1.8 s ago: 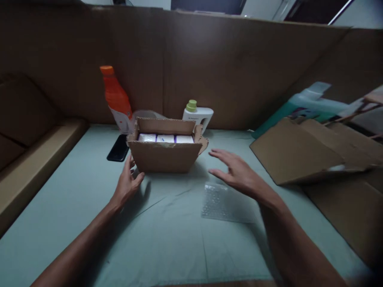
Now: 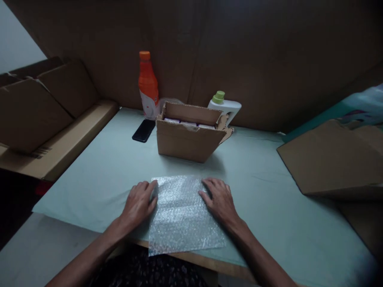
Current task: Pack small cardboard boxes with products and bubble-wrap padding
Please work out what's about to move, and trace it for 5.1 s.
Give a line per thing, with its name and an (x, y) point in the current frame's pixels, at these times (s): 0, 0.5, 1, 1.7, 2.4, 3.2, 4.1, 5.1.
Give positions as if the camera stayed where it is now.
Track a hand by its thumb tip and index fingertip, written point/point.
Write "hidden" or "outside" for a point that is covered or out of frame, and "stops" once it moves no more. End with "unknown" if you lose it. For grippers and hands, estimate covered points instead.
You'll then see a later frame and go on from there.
wide bubble wrap sheet: (183, 215) (178, 198) (178, 198) (176, 190) (176, 186) (178, 187) (194, 119) (193, 120)
left hand: (151, 196)/(157, 184) (157, 160)/(153, 142) (163, 186)/(169, 173) (141, 230)/(152, 195) (154, 182)/(156, 169) (151, 184)/(151, 180) (169, 112)/(174, 115) (165, 115)/(170, 118)
right hand: (201, 190)/(200, 183) (206, 166)/(212, 155) (189, 186)/(187, 173) (203, 208)/(197, 207) (197, 187)/(200, 174) (197, 186)/(200, 177) (222, 120)/(212, 120) (233, 113)/(228, 111)

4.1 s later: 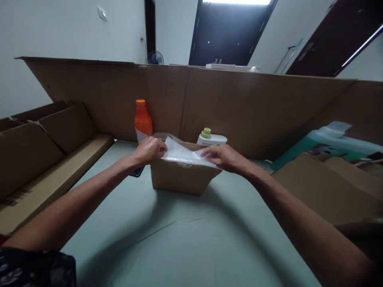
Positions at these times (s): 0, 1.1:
right hand: (210, 157)/(200, 157) (219, 152)/(214, 149)

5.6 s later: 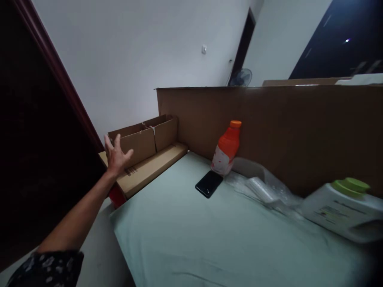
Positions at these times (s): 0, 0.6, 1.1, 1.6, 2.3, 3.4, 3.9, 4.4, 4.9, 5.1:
cardboard box with red cracker bag: (132, 145) (161, 193) outside (273, 244) (272, 249) (288, 229) stops
narrow bubble wrap strip: (261, 190) (261, 190) (261, 190) (261, 190) (321, 206) outside outside outside outside outside
left hand: (133, 151)/(122, 137) (137, 194)/(134, 195) (186, 273)/(176, 225) (222, 243)/(217, 221) (218, 242)/(216, 230) (228, 244)/(217, 212) outside outside (232, 234)/(222, 202) (243, 227)/(237, 199)

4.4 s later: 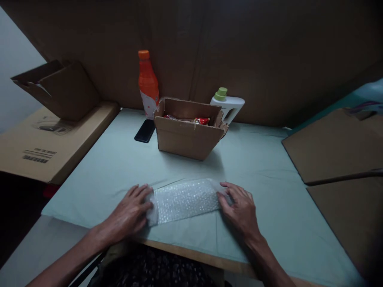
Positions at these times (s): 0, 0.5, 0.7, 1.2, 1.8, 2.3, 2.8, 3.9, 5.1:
narrow bubble wrap strip: (184, 200) (200, 199) (200, 199) (200, 199) (200, 199) (200, 199) (190, 201) (169, 193) (180, 190)
left hand: (142, 217)/(151, 210) (162, 153)/(155, 136) (171, 145)/(166, 129) (190, 217)/(198, 195) (139, 177)/(144, 166) (160, 153)/(155, 135) (145, 201)/(147, 184) (151, 227)/(150, 195) (164, 196)/(171, 188)
right hand: (220, 192)/(222, 197) (215, 167)/(223, 153) (203, 153)/(206, 147) (201, 185)/(195, 180) (212, 178)/(211, 168) (215, 166)/(216, 153) (237, 200)/(237, 192) (174, 227)/(172, 204) (179, 215)/(175, 203)

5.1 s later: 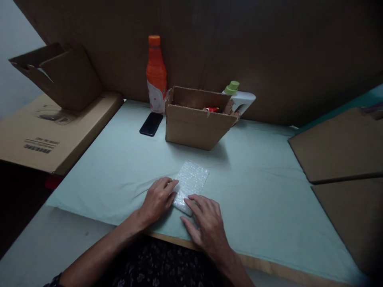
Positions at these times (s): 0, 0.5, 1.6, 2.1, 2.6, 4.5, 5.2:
cardboard box with red cracker bag: (198, 120) (198, 120) (201, 123) (200, 159) (196, 152) (193, 155) (328, 151)
narrow bubble wrap strip: (189, 185) (190, 189) (218, 197) (214, 177) (210, 151) (229, 173) hidden
left hand: (172, 191)/(179, 183) (175, 189)/(178, 177) (182, 118)/(190, 110) (164, 169)/(177, 170) (163, 165)/(177, 164) (171, 174)/(160, 155) unknown
right hand: (187, 210)/(184, 199) (190, 206)/(189, 194) (218, 200)/(216, 198) unknown

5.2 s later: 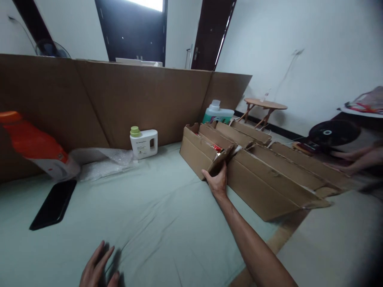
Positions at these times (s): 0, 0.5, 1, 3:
right hand: (203, 169)/(223, 160) (180, 176)/(182, 162) (183, 174)/(182, 167) outside

